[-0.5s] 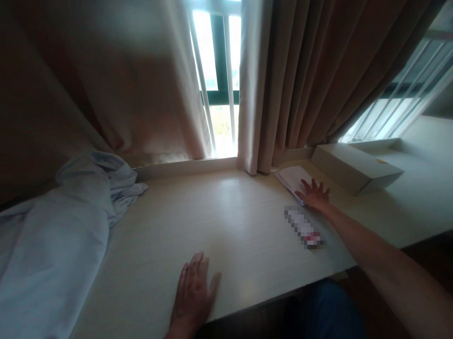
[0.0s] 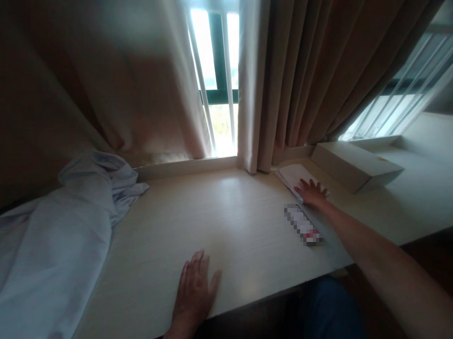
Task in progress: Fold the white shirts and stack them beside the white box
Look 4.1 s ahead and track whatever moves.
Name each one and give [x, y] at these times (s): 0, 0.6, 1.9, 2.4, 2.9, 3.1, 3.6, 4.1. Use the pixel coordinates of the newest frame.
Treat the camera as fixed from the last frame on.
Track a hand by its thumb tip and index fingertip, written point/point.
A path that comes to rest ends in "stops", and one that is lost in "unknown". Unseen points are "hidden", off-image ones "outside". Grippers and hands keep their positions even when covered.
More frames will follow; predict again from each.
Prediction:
white collared shirt with chest pocket: [53, 264] [53, 264] outside outside [68, 315] [69, 320] stops
left hand: [216, 274]/[210, 258] [214, 278]/[207, 260] [113, 263]/[116, 266] outside/[279, 332] [207, 300]/[203, 280] stops
right hand: [295, 188]/[301, 181] [232, 269]/[229, 253] [232, 271]/[229, 254] [234, 267]/[230, 251] [235, 271]/[231, 253] [237, 271]/[232, 253] [268, 249]/[275, 233] [309, 236]/[331, 224]

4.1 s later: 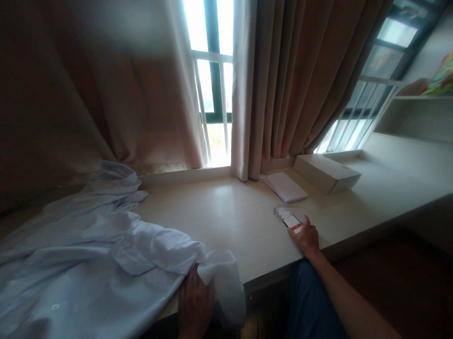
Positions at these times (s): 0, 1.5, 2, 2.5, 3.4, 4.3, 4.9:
smartphone: [292, 222] [305, 216] stops
white collared shirt with chest pocket: [110, 284] [147, 293] [161, 285] [183, 281] [197, 336] [201, 330] [199, 328]
left hand: [211, 282]/[205, 268] [190, 267]/[187, 254] [199, 268]/[193, 262] [220, 257]/[223, 246] [196, 230]/[200, 234] [202, 244]/[198, 234] [131, 190]/[136, 188]
right hand: [292, 227]/[307, 216] [268, 226]/[267, 230] [271, 227]/[268, 228] [258, 229]/[256, 233] [255, 223]/[247, 233] [284, 202]/[269, 209] [296, 202]/[285, 199]

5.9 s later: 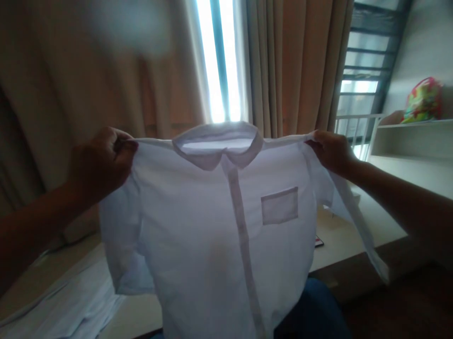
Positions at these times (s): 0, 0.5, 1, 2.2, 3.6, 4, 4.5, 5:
white collared shirt with chest pocket: [226, 254] [230, 263] [237, 280] [230, 281] stops
left hand: [134, 148]/[126, 143] [189, 199]/[186, 199] [209, 226]/[204, 224] [217, 269]/[211, 256] stops
right hand: [307, 142]/[307, 140] [267, 186]/[267, 186] [255, 217]/[254, 211] [245, 259]/[249, 246] [240, 250]/[239, 244] [226, 249]/[228, 239] unknown

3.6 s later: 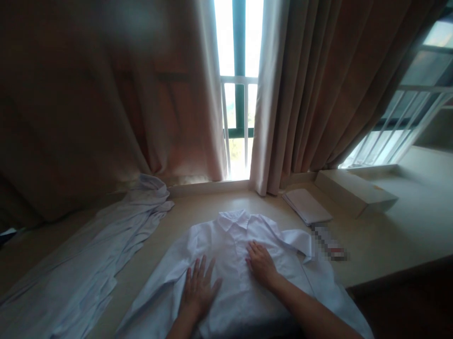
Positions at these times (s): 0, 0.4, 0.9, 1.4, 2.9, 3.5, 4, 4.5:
right hand: [249, 257]/[247, 247] [231, 251]/[233, 238] unknown

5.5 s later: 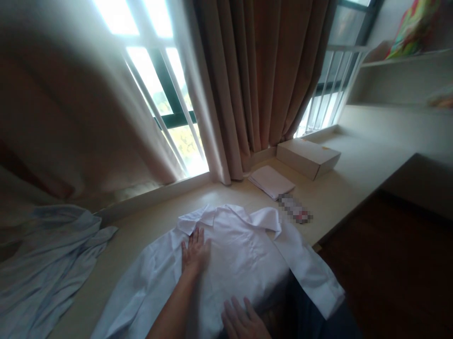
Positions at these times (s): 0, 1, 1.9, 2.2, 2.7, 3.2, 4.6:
left hand: [207, 240]/[202, 229] [231, 262]/[230, 245] [216, 270]/[213, 252] [196, 250]/[196, 242] [190, 227]/[192, 217] [182, 226]/[177, 219] [166, 257]/[161, 245]
right hand: [229, 334]/[218, 318] [256, 243]/[259, 228] [214, 257]/[210, 248] [209, 240]/[208, 235] [191, 225]/[191, 216] [209, 218]/[210, 207] [231, 215]/[233, 206]

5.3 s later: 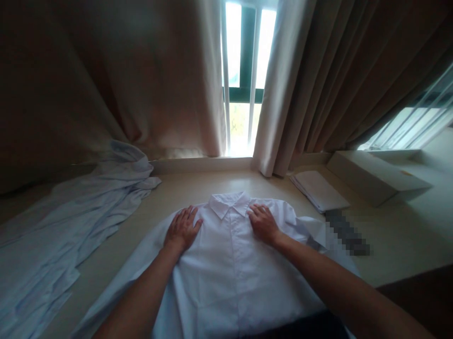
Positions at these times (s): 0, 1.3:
right hand: [253, 217]/[247, 211] [221, 234]/[219, 221]

